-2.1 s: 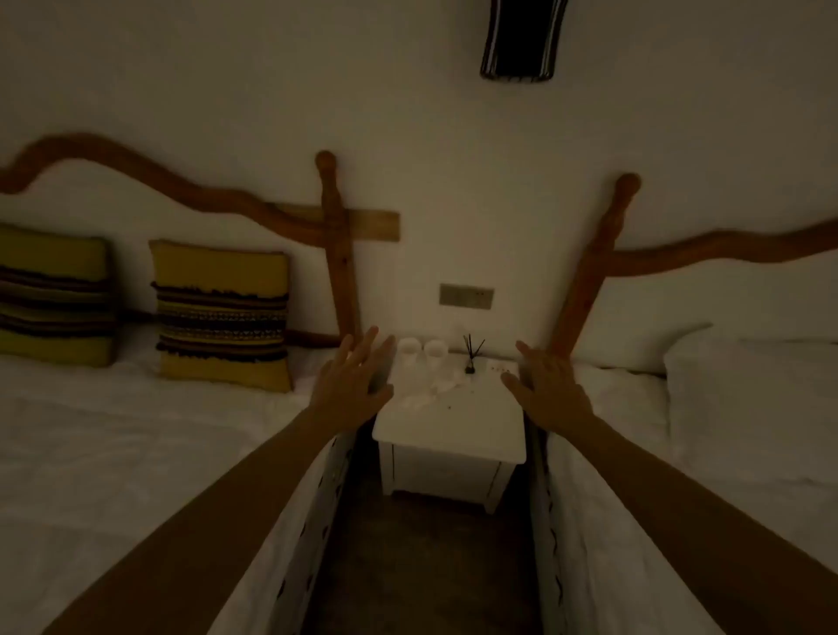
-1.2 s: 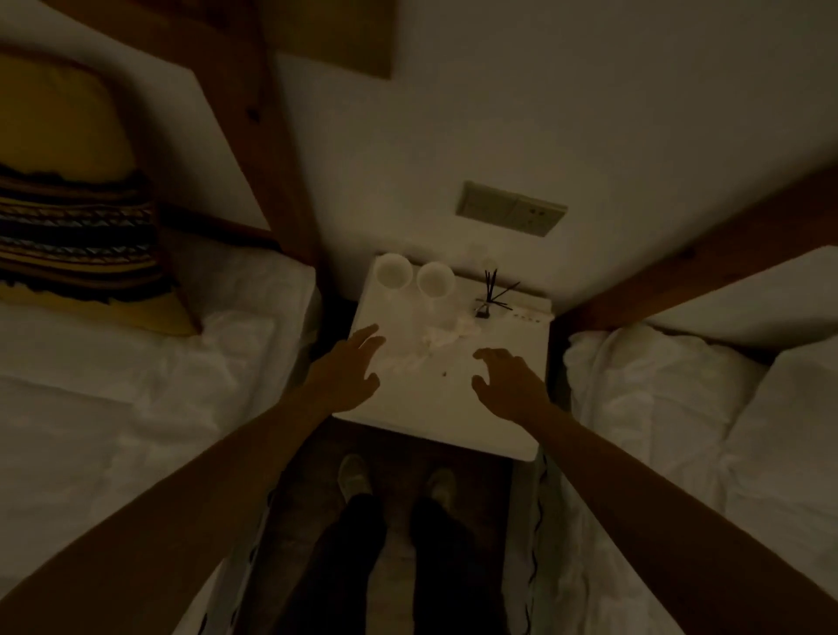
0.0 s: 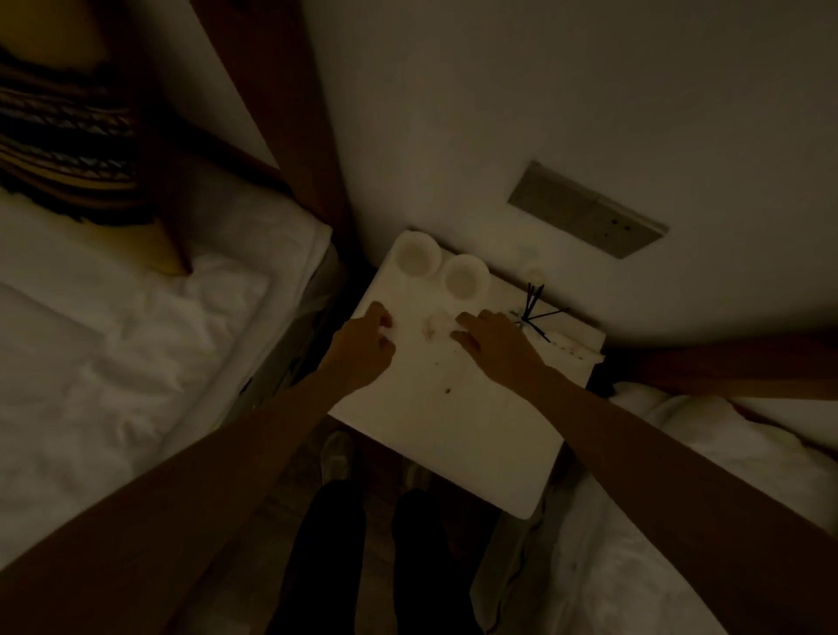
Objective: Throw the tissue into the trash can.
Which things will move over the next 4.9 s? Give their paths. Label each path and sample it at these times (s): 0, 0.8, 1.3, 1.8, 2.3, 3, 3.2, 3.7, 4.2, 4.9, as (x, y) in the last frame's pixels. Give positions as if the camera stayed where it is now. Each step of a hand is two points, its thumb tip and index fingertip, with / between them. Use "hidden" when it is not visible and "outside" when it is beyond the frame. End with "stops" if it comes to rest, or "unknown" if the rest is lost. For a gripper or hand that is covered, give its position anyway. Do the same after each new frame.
crumpled white tissue: (440, 326) outside outside hidden hidden hidden hidden hidden hidden hidden
left hand: (387, 342)/(388, 325) outside outside unknown
right hand: (454, 332)/(461, 324) (24, 334)/(71, 317) outside unknown

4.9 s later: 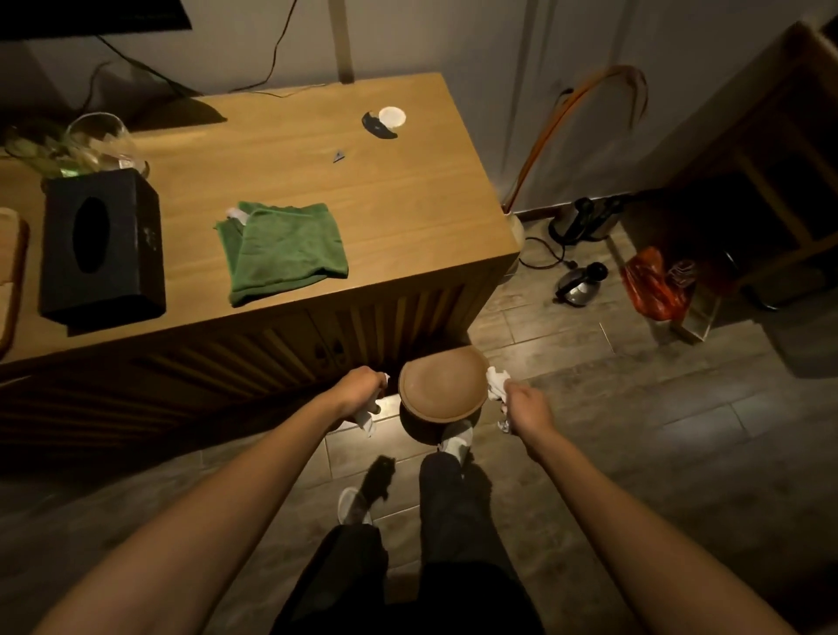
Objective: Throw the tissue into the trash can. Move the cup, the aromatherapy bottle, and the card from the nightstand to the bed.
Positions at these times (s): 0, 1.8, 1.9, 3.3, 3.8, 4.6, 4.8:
left hand: (381, 382)/(383, 389) (423, 395)/(405, 390) (421, 390)/(390, 381) outside outside unknown

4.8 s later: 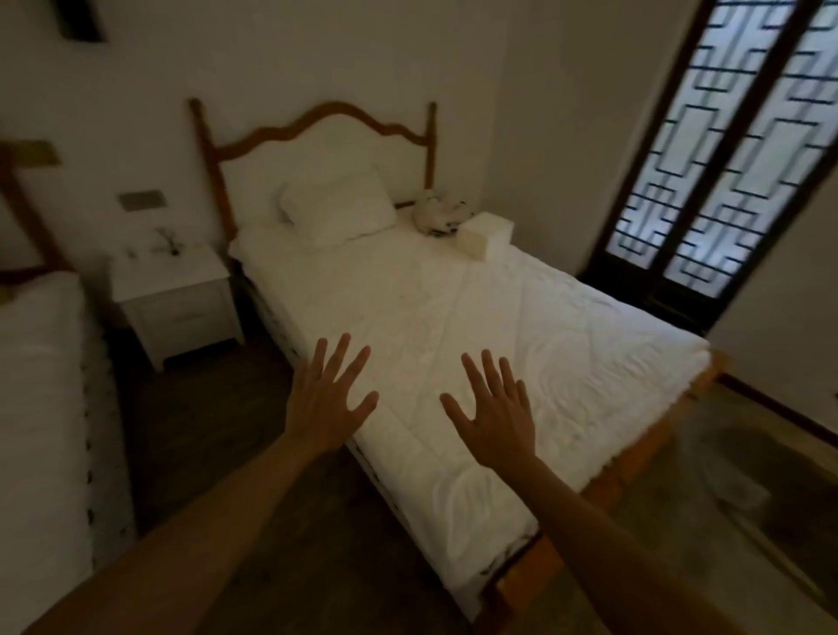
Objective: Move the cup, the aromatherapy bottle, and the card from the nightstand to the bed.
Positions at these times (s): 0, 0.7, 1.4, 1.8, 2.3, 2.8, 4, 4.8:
white cup: hidden (119, 253) (119, 253) (119, 253) (119, 253) (119, 253) (69, 261) outside
white cup: hidden (143, 249) (143, 249) (143, 249) (143, 249) (143, 249) (91, 252) outside
left hand: (376, 393)/(362, 345) (187, 278)/(163, 255) (112, 221)/(90, 196) (93, 209)/(72, 190) (81, 217)/(64, 208) (96, 240)/(77, 238) (84, 262)/(57, 260) outside
right hand: (446, 393)/(471, 353) (244, 259)/(254, 240) (168, 212)/(175, 197) (149, 200)/(153, 188) (125, 206)/(134, 200) (132, 236)/(141, 229) (93, 257)/(82, 246) outside

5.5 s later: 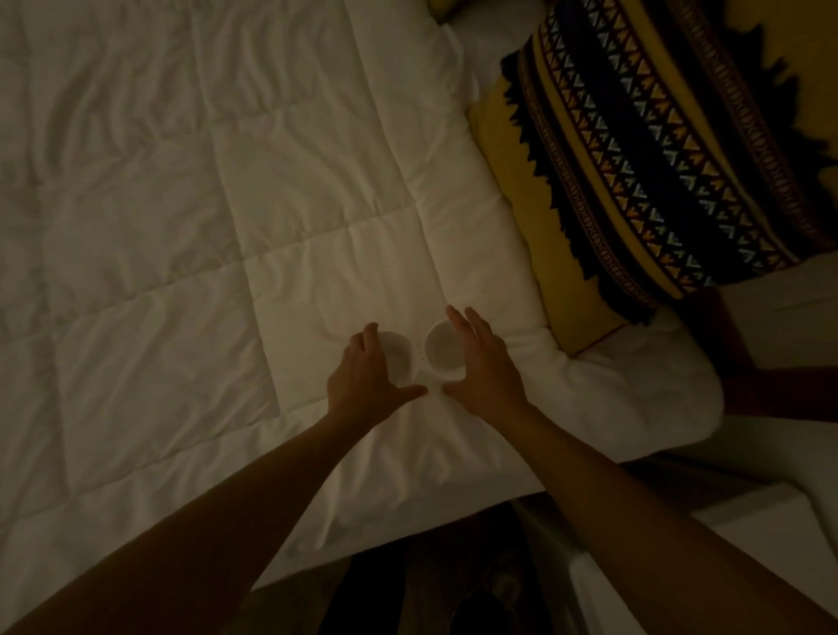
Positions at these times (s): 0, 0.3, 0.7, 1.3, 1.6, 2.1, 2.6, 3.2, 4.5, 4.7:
aromatherapy bottle with black reeds: outside outside outside outside outside outside outside (739, 525) (228, 393) (254, 391)
small white printed card: outside outside outside outside outside outside outside outside (287, 375) (300, 380)
left hand: (431, 393)/(372, 325) (434, 404)/(378, 304) (600, 458)/(589, 312) outside outside outside outside (762, 542)/(752, 502) (240, 399)/(229, 370) (262, 395)/(253, 370)
right hand: (441, 386)/(453, 308) (477, 396)/(504, 310) (656, 454)/(748, 383) outside outside outside outside outside (305, 374)/(294, 358) (322, 372)/(313, 366)

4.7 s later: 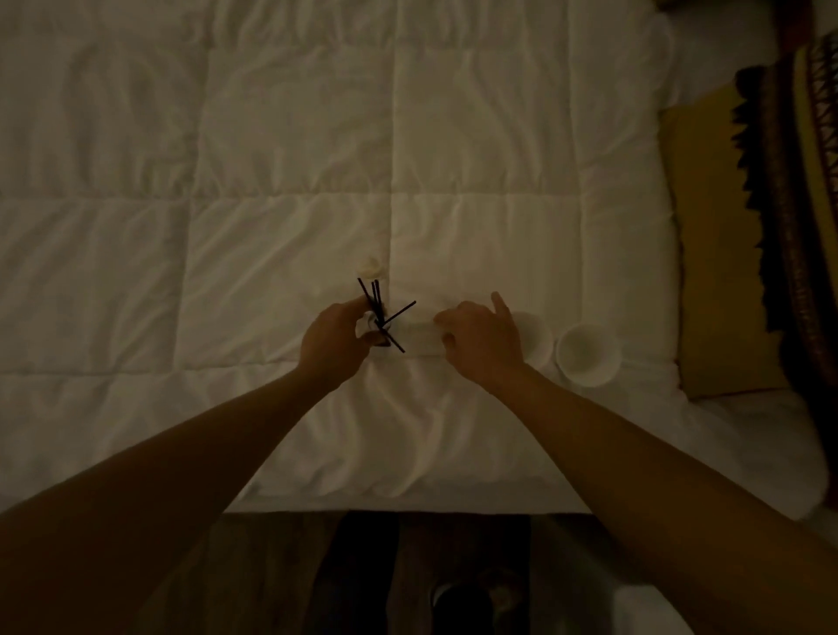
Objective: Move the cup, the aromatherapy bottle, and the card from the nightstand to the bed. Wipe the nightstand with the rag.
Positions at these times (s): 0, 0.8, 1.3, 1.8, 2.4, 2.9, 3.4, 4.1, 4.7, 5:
aromatherapy bottle with black reeds: (376, 327) (394, 332) (394, 332) (394, 332) (394, 332) hidden hidden hidden hidden hidden
small white printed card: (424, 333) (449, 332) (449, 332) (449, 332) hidden hidden hidden hidden hidden hidden
left hand: (386, 334)/(381, 307) (403, 357)/(382, 283) (415, 394)/(340, 244) unknown
right hand: (449, 332)/(436, 322) (476, 337)/(474, 300) (544, 380)/(576, 254) unknown

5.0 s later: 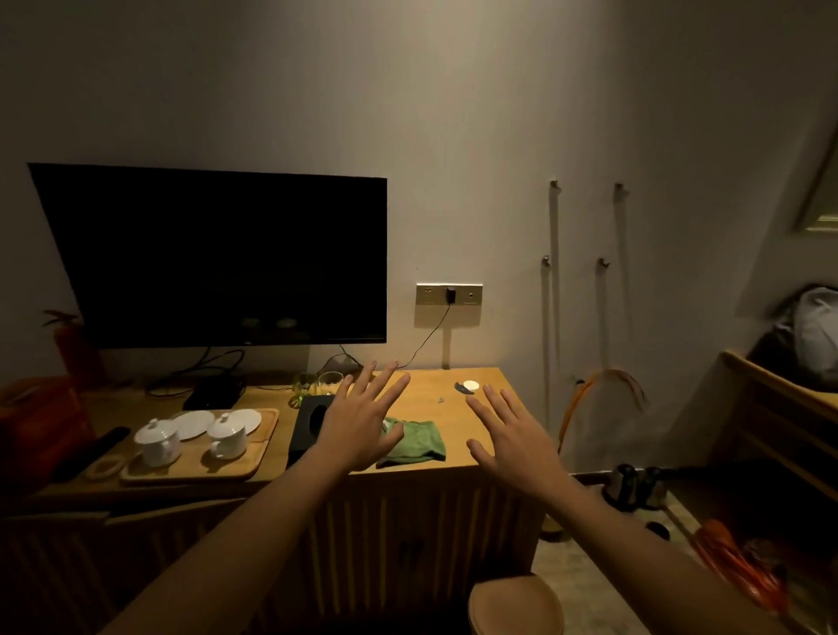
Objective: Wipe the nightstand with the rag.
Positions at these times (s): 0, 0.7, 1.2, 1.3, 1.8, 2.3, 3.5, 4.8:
green rag: (414, 443) (414, 443) (406, 436) (407, 437) (398, 413) (323, 362) hidden hidden
left hand: (409, 420)/(407, 369) (382, 416)/(382, 396) (398, 454)/(402, 439) (397, 458)/(400, 443) (381, 420)/(379, 417) (305, 355)/(296, 365) unknown
right hand: (465, 437)/(470, 391) (423, 424)/(427, 407) (432, 460)/(428, 446) (434, 457)/(428, 446) (418, 405)/(414, 407) (340, 338)/(345, 347) unknown

